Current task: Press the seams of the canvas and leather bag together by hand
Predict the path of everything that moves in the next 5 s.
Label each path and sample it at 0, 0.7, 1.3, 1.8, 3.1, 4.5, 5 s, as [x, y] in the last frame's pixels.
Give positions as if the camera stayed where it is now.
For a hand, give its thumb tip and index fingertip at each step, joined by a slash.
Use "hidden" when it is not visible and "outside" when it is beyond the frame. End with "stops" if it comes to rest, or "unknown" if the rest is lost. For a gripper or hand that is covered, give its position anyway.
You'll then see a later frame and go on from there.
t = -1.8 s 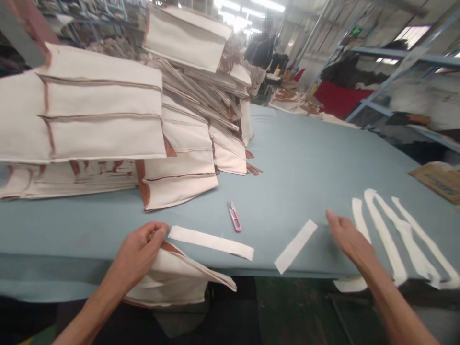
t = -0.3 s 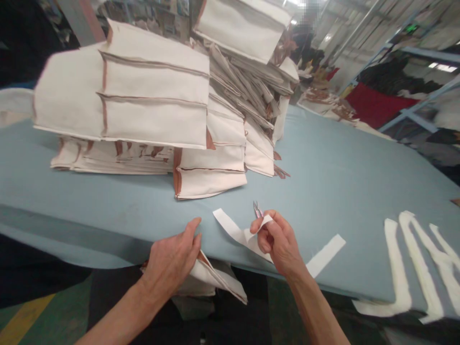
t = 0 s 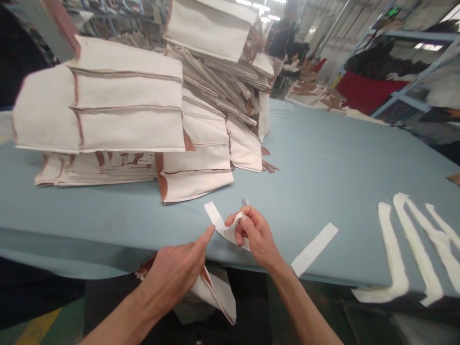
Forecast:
canvas and leather bag: [209, 288] [209, 276] [211, 274] [206, 271] [171, 336] [195, 344] [179, 340]
white fabric strip: [234, 228] [291, 259] [311, 300] outside [193, 324] [229, 330] [218, 325]
white fabric strip: [218, 221] [232, 225] [235, 233] [231, 236] stops
left hand: [197, 252]/[209, 230] [201, 233]/[210, 214] [202, 231]/[208, 213] [202, 227]/[200, 209] outside/[233, 342] [198, 312]/[201, 298] [202, 295]/[202, 283]
right hand: [237, 211]/[238, 221] [323, 246]/[320, 262] unknown

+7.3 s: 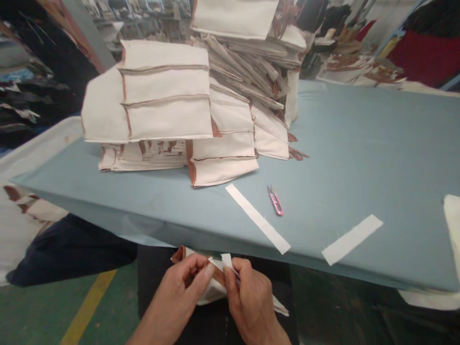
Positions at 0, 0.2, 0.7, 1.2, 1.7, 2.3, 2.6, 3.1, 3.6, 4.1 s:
canvas and leather bag: [213, 286] [212, 288] [203, 290] [193, 291] [195, 289] [194, 288] [192, 288] stops
white fabric strip: [228, 263] [233, 266] [229, 281] [220, 283] stops
left hand: [215, 263]/[212, 283] [219, 268]/[216, 288] [213, 267]/[212, 290] [204, 267]/[196, 295] [205, 265]/[195, 293] [205, 264]/[193, 292] [202, 264]/[194, 291] [198, 267]/[189, 295] [197, 267]/[191, 294] [196, 269]/[194, 294]
right hand: [231, 266]/[228, 272] [240, 273]/[238, 282] [216, 277]/[225, 293] [210, 279]/[219, 297] [209, 278]/[221, 293] [212, 275]/[215, 283] [208, 276]/[210, 284] [207, 282]/[217, 290] [204, 279]/[213, 290] [205, 277]/[211, 289]

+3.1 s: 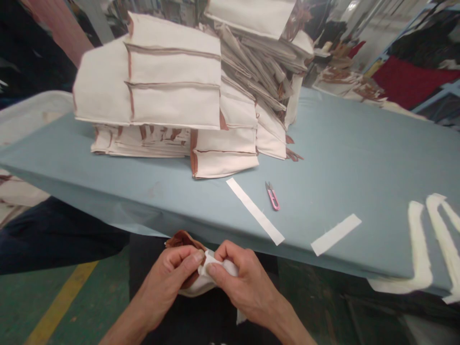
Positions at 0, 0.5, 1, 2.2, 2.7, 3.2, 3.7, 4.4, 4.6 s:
canvas and leather bag: [196, 275] [195, 276] [194, 275] [196, 269] [195, 261] [200, 272] [211, 282] [213, 288] [213, 281]
white fabric strip: [223, 266] [222, 268] [220, 268] [221, 269] [220, 271] [228, 304] [231, 302] [236, 303] [232, 300]
left hand: [205, 252]/[193, 279] [203, 252]/[193, 278] [202, 254]/[196, 279] [206, 269]/[207, 275] [205, 266]/[205, 278] [205, 273]/[208, 288] [209, 268]/[214, 281] [213, 280]/[217, 293] [212, 270]/[217, 277]
right hand: [211, 266]/[220, 274] [208, 264]/[217, 275] [208, 262]/[214, 274] [209, 264]/[214, 275] [207, 265]/[214, 277] [209, 276]/[220, 283] [217, 273]/[224, 278] [219, 273]/[226, 280] [220, 255]/[227, 271]

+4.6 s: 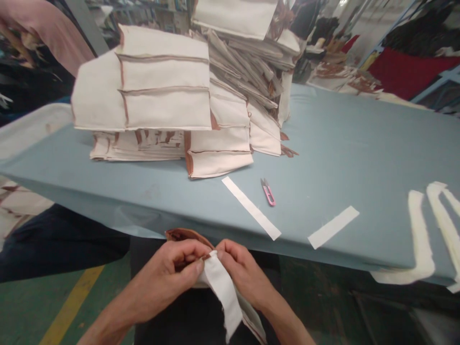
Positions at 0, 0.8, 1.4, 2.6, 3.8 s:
canvas and leather bag: [207, 275] [198, 287] [195, 268] [197, 280] [218, 280]
white fabric strip: [226, 292] [217, 301] [216, 289] [212, 303] [214, 295]
left hand: [206, 264]/[212, 272] [209, 269]/[215, 280] [198, 258]/[212, 266] [199, 271]/[191, 286] [207, 262]/[197, 283]
right hand: [213, 250]/[222, 265] [209, 274]/[218, 270] [215, 261]/[222, 265] [221, 274]/[222, 282] [228, 279]/[225, 283]

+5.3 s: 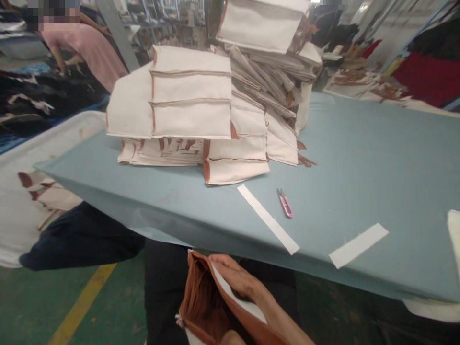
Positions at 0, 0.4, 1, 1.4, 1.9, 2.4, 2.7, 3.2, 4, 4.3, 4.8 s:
canvas and leather bag: [219, 309] [247, 302] [237, 290] [249, 278] [233, 276] [224, 282] [221, 281] [223, 275] [218, 272] [217, 270] [217, 278]
right hand: [209, 259]/[213, 275] [252, 236]/[270, 251] [247, 304]/[261, 310] [251, 270]/[259, 274] [233, 263]/[242, 276] [230, 269]/[234, 281] [228, 270]/[229, 282] [240, 270]/[238, 287] [233, 272]/[229, 290] [234, 273]/[229, 284] [227, 275]/[232, 277]

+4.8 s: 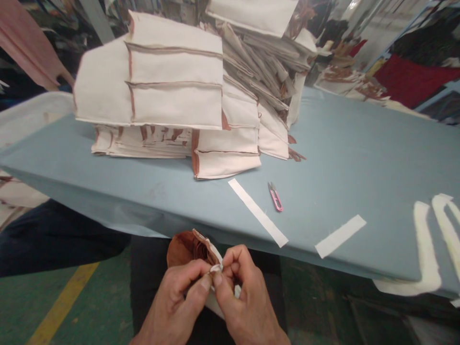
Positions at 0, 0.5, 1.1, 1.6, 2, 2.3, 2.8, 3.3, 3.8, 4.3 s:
canvas and leather bag: [205, 278] [215, 278] [217, 272] [208, 291] [189, 298] [195, 290] [196, 282] [202, 284] [208, 289] [203, 294]
left hand: [212, 273]/[214, 303] [219, 259]/[213, 288] [222, 259]/[218, 286] [213, 263]/[221, 270] [187, 281]/[195, 302] [194, 266]/[201, 281] [186, 274]/[205, 274] [185, 270]/[197, 279] [198, 275]/[214, 279] [187, 296]/[199, 304]
right hand: [215, 273]/[221, 275] [221, 267]/[226, 273] [224, 288]/[228, 278] [206, 306]/[228, 254] [151, 340]/[181, 272] [184, 293]/[215, 281] [216, 273]/[222, 282] [200, 261]/[226, 277] [217, 265]/[230, 294] [219, 295]/[235, 305]

